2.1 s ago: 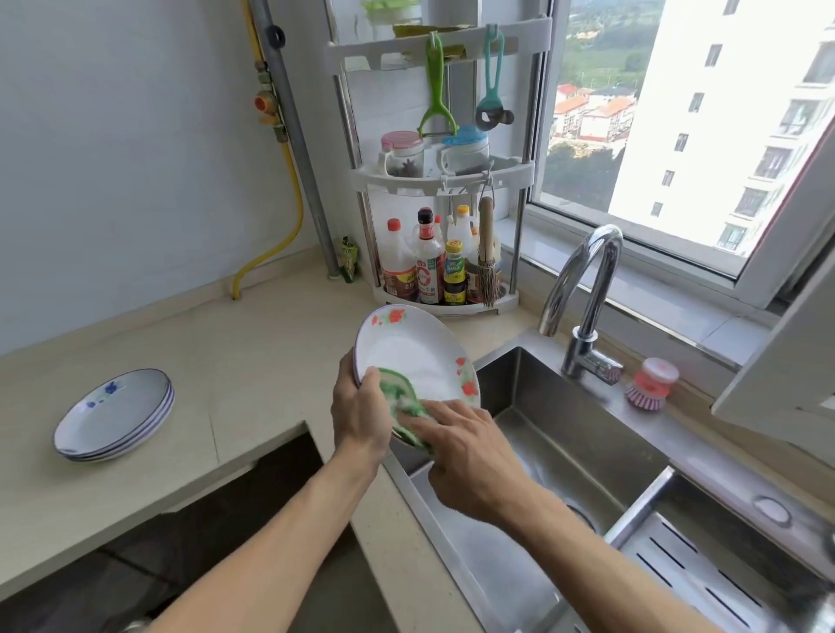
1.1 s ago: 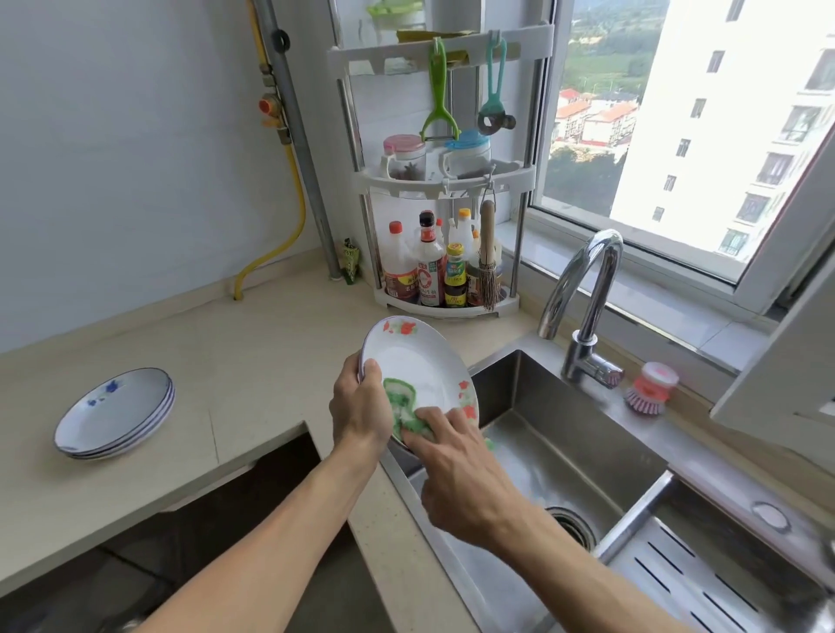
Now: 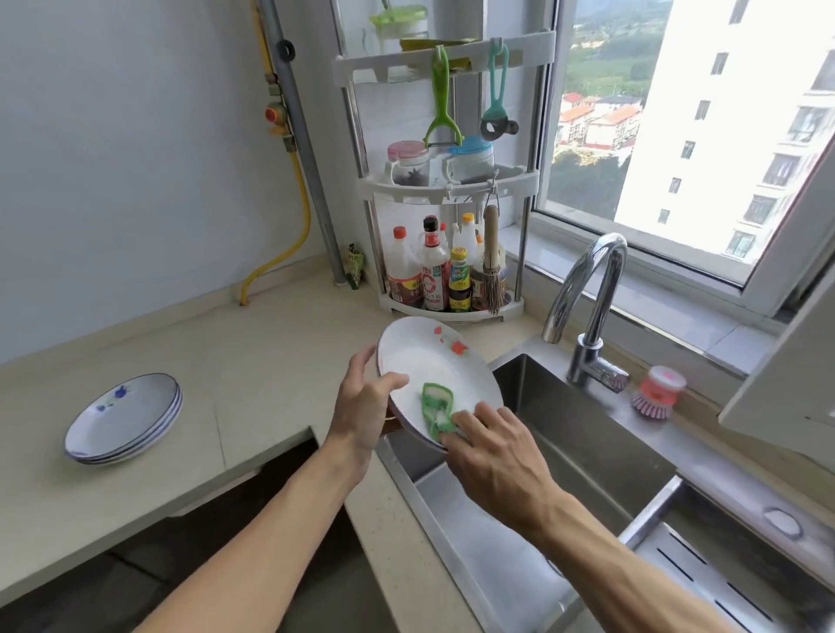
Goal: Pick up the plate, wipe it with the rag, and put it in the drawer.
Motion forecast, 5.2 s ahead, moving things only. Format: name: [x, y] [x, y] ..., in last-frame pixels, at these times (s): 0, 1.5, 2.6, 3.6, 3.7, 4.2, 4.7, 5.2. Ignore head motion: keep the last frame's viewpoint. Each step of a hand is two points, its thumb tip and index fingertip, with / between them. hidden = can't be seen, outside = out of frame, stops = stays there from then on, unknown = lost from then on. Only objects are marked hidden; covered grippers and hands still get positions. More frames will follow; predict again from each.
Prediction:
white plate with red flowers: [437, 382] [437, 416] [447, 415] [456, 446] [447, 458] [460, 443] [454, 443] [444, 448]
green and white rag: [438, 410] [473, 383] [494, 426] [504, 441] [474, 391] [527, 444] [502, 424] [481, 412]
left hand: [406, 372]/[393, 343] [392, 361]/[410, 349] [433, 489]/[431, 464] [472, 451]/[470, 399] [480, 451]/[475, 396] [466, 462]/[473, 414] [468, 445]/[471, 393] [475, 451]/[470, 403]
right hand: [462, 446]/[460, 443] [495, 423]/[479, 415] [526, 440]/[507, 443] [508, 369]/[493, 372] [465, 378]/[458, 376] [510, 367]/[520, 397] [504, 357]/[486, 361] [471, 361]/[458, 370]

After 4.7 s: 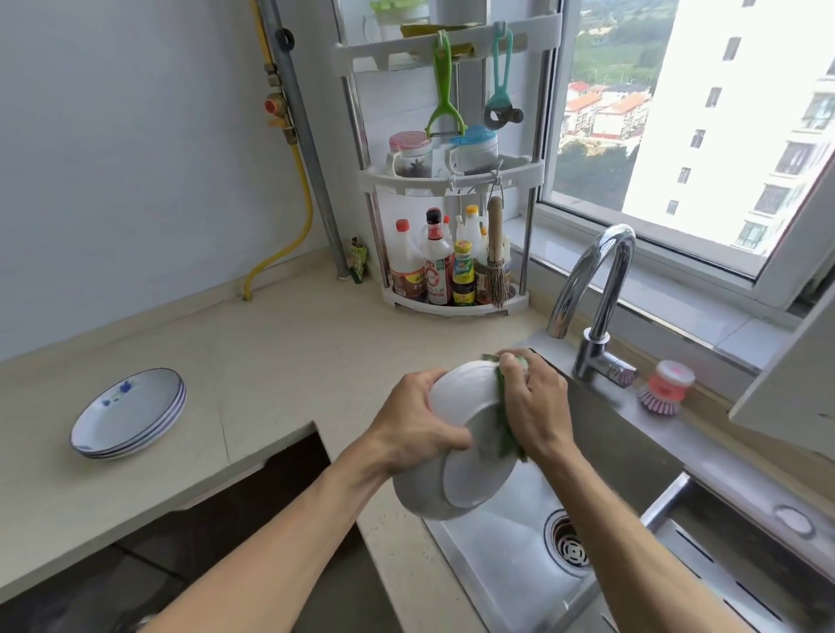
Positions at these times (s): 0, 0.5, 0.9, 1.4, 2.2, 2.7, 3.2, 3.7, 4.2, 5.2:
white plate with red flowers: [457, 440] [446, 444] [457, 434] [454, 427] [453, 442] [447, 432] [446, 450] [440, 398] [427, 401] [391, 407]
green and white rag: [505, 420] [484, 408] [521, 421] [496, 411] [520, 431] [493, 415] [485, 426] [495, 402] [440, 371] [459, 405]
left hand: [470, 441]/[473, 388] [477, 448]/[472, 399] [475, 445]/[476, 396] [473, 431]/[473, 378] [469, 454]/[464, 398] [468, 433]/[467, 383] [469, 443]/[468, 397] [437, 386]/[421, 359] [429, 375]/[411, 360] [384, 387]/[365, 364]
right hand: [507, 352]/[489, 356] [473, 356]/[460, 365] [489, 346]/[504, 373] [501, 344]/[481, 350] [496, 356]/[506, 389] [497, 342]/[484, 366] [482, 356]/[461, 361] [493, 360]/[492, 347] [438, 378]/[428, 346] [456, 359]/[449, 391]

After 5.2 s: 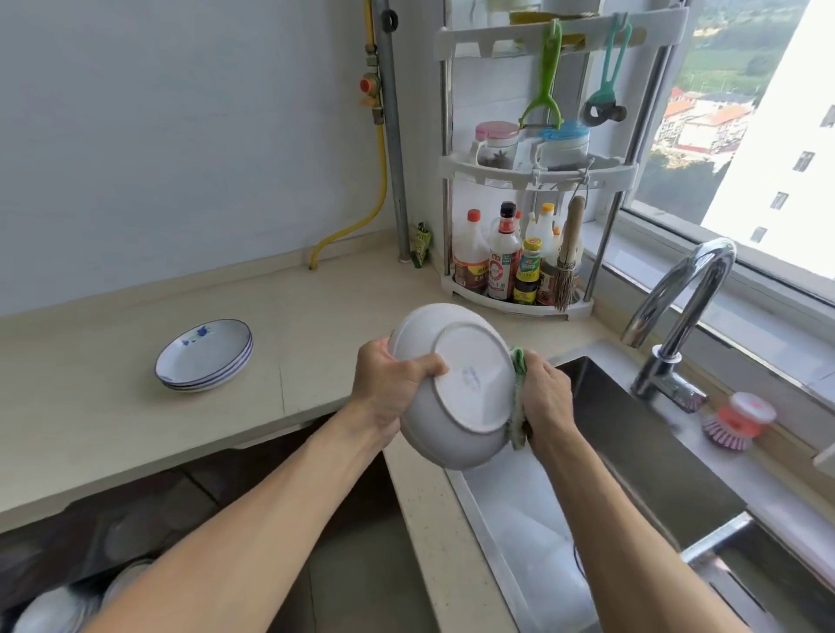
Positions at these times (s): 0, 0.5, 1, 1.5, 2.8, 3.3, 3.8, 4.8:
white plate with red flowers: [455, 386] [299, 379] [33, 528] [3, 613] outside outside outside outside
green and white rag: [518, 398] [368, 424] [210, 479] [158, 600] outside outside outside [168, 568]
left hand: [453, 365]/[434, 341] [305, 367]/[285, 348] [90, 550]/[84, 524] outside/[49, 617] outside outside outside outside
right hand: [521, 352]/[509, 382] [377, 395]/[376, 396] [194, 420]/[181, 409] [113, 571]/[137, 579] outside outside outside [55, 591]/[77, 604]

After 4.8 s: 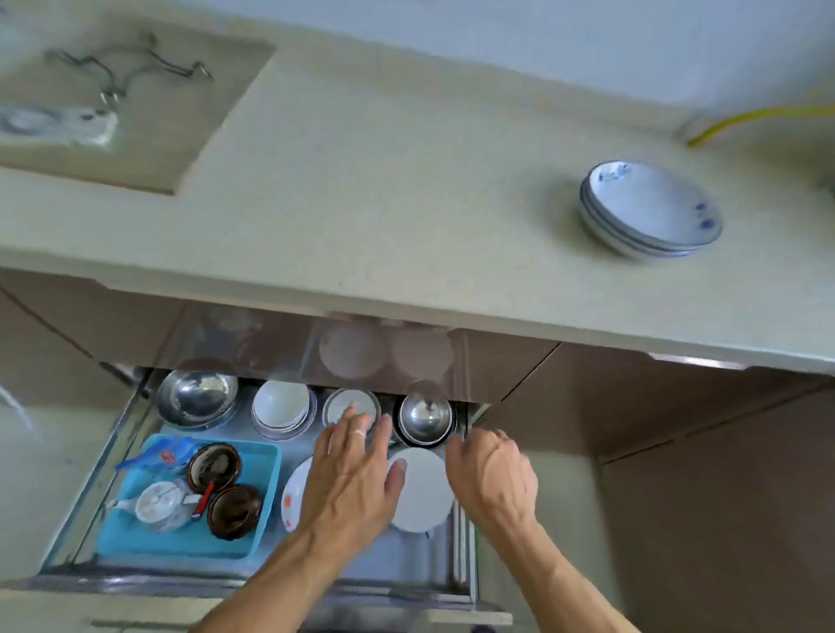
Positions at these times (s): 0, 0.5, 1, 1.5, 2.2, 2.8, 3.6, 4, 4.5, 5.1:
green and white rag: [557, 458] [737, 357] [728, 290] [736, 285] outside outside outside outside outside outside
white plate with blue flowers: [652, 204] [652, 204] [650, 207] [651, 210] outside outside outside outside outside outside
left hand: [396, 465]/[375, 441] [631, 280]/[595, 249] [636, 206]/[593, 204] [621, 217]/[592, 197] [825, 223]/[774, 194] outside outside outside outside outside
right hand: [458, 427]/[464, 450] [727, 261]/[728, 307] [692, 220]/[702, 258] [691, 228]/[704, 246] outside outside outside outside outside outside

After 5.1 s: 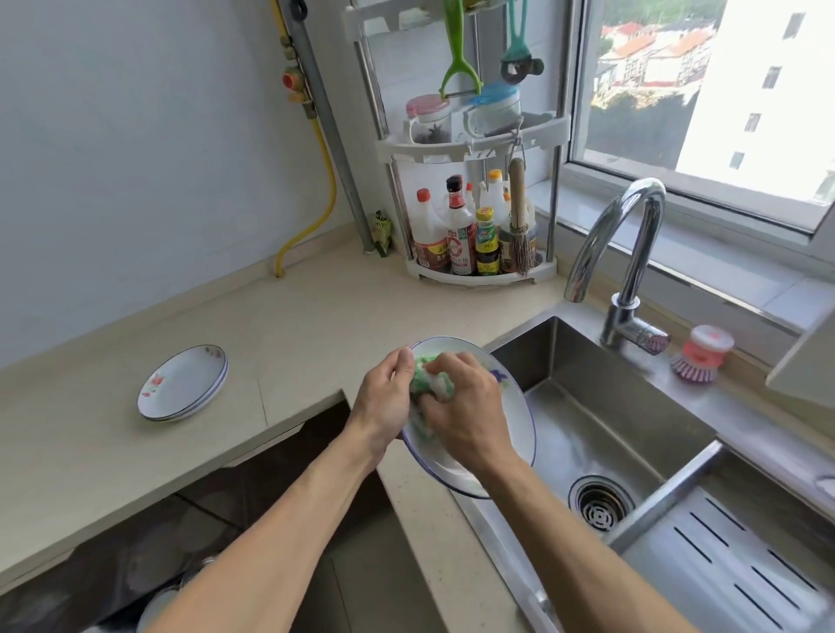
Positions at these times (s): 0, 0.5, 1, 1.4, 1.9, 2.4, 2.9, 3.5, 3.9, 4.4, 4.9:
green and white rag: [429, 382] [451, 370] [433, 385] [435, 412] [457, 400] [458, 392] [476, 390] [437, 394] [424, 381] [440, 403] [479, 403]
white plate with blue flowers: [467, 416] [469, 420] [468, 395] [454, 369] [447, 358] [441, 355] [441, 357] [432, 357] [434, 368] [434, 375] [445, 378]
left hand: [408, 348]/[431, 358] [420, 344]/[442, 345] [407, 339]/[420, 341] [393, 326]/[398, 327] [385, 312]/[399, 329] [375, 317]/[387, 323] [397, 325]/[397, 318] [381, 335]/[390, 317] [377, 336]/[402, 328] [386, 334]/[409, 334] [391, 335]/[417, 334]
right hand: [425, 390]/[428, 372] [450, 364]/[457, 343] [426, 385]/[424, 362] [436, 404]/[415, 384] [474, 418]/[439, 392] [434, 464]/[424, 391] [488, 409]/[465, 392] [430, 404]/[399, 408] [425, 405]/[394, 394] [413, 465]/[410, 413] [468, 466]/[453, 404]

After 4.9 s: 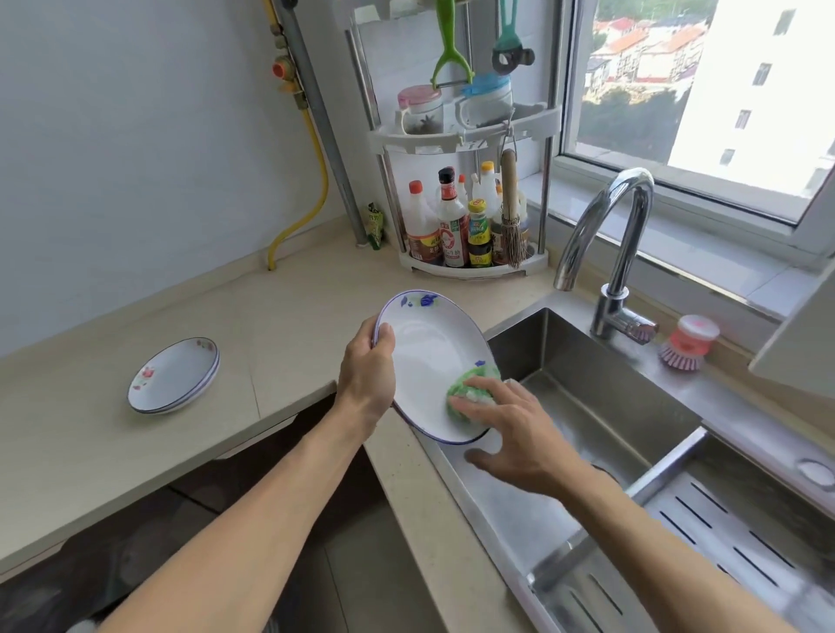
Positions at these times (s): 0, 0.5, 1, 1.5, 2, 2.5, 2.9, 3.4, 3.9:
green and white rag: [470, 390] [459, 400] [447, 382] [476, 323] [461, 391] [500, 405] [552, 334] [465, 331] [500, 358]
white plate with blue flowers: [436, 365] [430, 369] [418, 359] [448, 398] [441, 363] [469, 384] [474, 398] [458, 425] [460, 412]
left hand: [383, 324]/[408, 323] [387, 330]/[393, 324] [362, 341]/[366, 308] [393, 344]/[415, 330] [381, 333]/[396, 317] [462, 453]/[462, 395] [470, 422]/[471, 381] [475, 385]/[476, 358] [479, 416]/[476, 367]
right hand: [459, 452]/[444, 392] [464, 427]/[444, 406] [451, 387]/[417, 388] [460, 375]/[457, 365] [436, 467]/[429, 426] [510, 428]/[487, 424] [549, 352]/[555, 287] [444, 361]/[436, 343] [513, 319]/[501, 307]

